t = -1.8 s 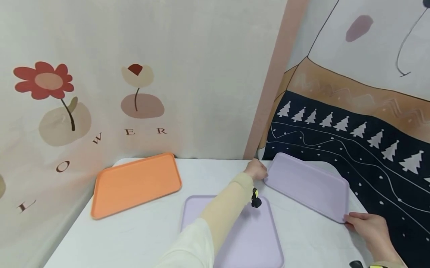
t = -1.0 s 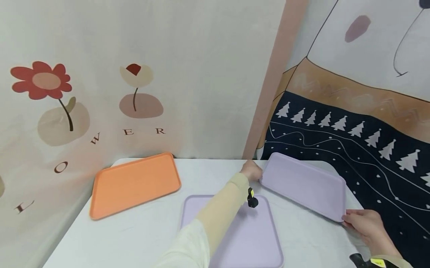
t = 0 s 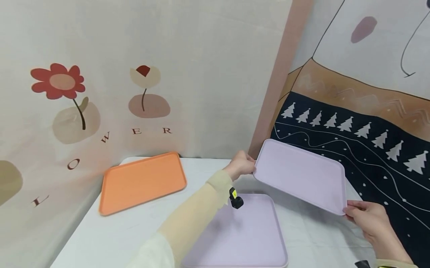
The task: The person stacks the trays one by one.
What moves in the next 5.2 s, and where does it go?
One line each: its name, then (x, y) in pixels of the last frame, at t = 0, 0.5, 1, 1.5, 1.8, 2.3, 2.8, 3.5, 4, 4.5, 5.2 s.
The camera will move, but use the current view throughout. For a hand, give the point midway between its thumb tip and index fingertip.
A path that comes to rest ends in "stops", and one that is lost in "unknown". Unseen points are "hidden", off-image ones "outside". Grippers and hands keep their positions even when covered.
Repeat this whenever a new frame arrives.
lavender tray: (301, 176) (296, 175) (283, 176) (271, 174) (264, 175) (254, 181) (247, 189) (240, 201) (239, 208) (237, 212) (236, 219)
left hand: (249, 168) (244, 170) (231, 176) (219, 176) (212, 180) (200, 190) (192, 203) (185, 219) (182, 227) (180, 233) (179, 239)
right hand: (343, 207) (339, 205) (325, 203) (314, 201) (308, 201) (298, 205) (293, 213) (288, 223) (285, 230) (283, 234) (282, 242)

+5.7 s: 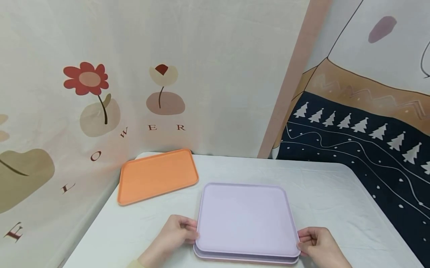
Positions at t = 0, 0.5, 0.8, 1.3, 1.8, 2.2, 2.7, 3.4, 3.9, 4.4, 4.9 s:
lavender tray: (246, 217) (245, 221) (245, 223) (245, 223) (244, 223) (244, 224) (245, 225) (239, 225) stops
left hand: (191, 234) (190, 236) (190, 237) (190, 237) (189, 237) (190, 238) (189, 234) (167, 206) (141, 190) (124, 185) (111, 188)
right hand: (292, 242) (291, 246) (291, 246) (291, 247) (290, 247) (291, 248) (291, 246) (292, 214) (275, 190) (253, 175) (226, 169)

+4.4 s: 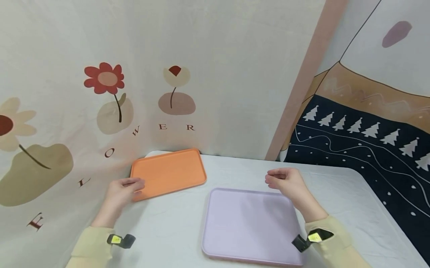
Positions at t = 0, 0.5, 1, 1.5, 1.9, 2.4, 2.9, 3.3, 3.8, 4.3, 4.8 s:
orange tray: (167, 173) (167, 173) (167, 173) (167, 173) (168, 174) (168, 173) (170, 173) (172, 171) (174, 167) (177, 165) (182, 162)
left hand: (136, 181) (123, 184) (119, 188) (120, 189) (121, 190) (122, 191) (122, 190) (123, 186) (125, 183) (128, 180) (133, 176)
right hand: (261, 176) (234, 169) (216, 171) (203, 172) (201, 175) (200, 178) (203, 176) (205, 176) (207, 173) (211, 170) (217, 169)

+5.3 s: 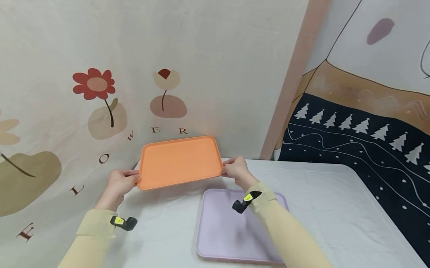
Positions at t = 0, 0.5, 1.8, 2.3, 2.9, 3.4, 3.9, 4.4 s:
orange tray: (180, 162) (185, 161) (200, 159) (208, 160) (215, 161) (223, 162) (229, 163) (235, 165)
left hand: (132, 176) (137, 174) (151, 170) (159, 170) (166, 171) (174, 171) (180, 172) (186, 172)
right hand: (215, 169) (222, 170) (238, 170) (246, 173) (254, 176) (262, 179) (269, 182) (275, 184)

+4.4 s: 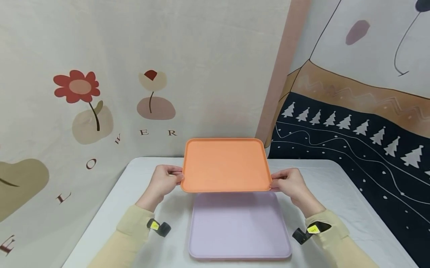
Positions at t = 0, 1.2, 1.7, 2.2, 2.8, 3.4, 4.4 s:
orange tray: (226, 165) (233, 168) (236, 173) (236, 181) (236, 189) (236, 198) (238, 209)
left hand: (176, 174) (183, 177) (184, 183) (184, 190) (182, 199) (183, 209) (183, 220)
right hand: (266, 182) (274, 188) (277, 193) (279, 202) (280, 212) (283, 223) (284, 236)

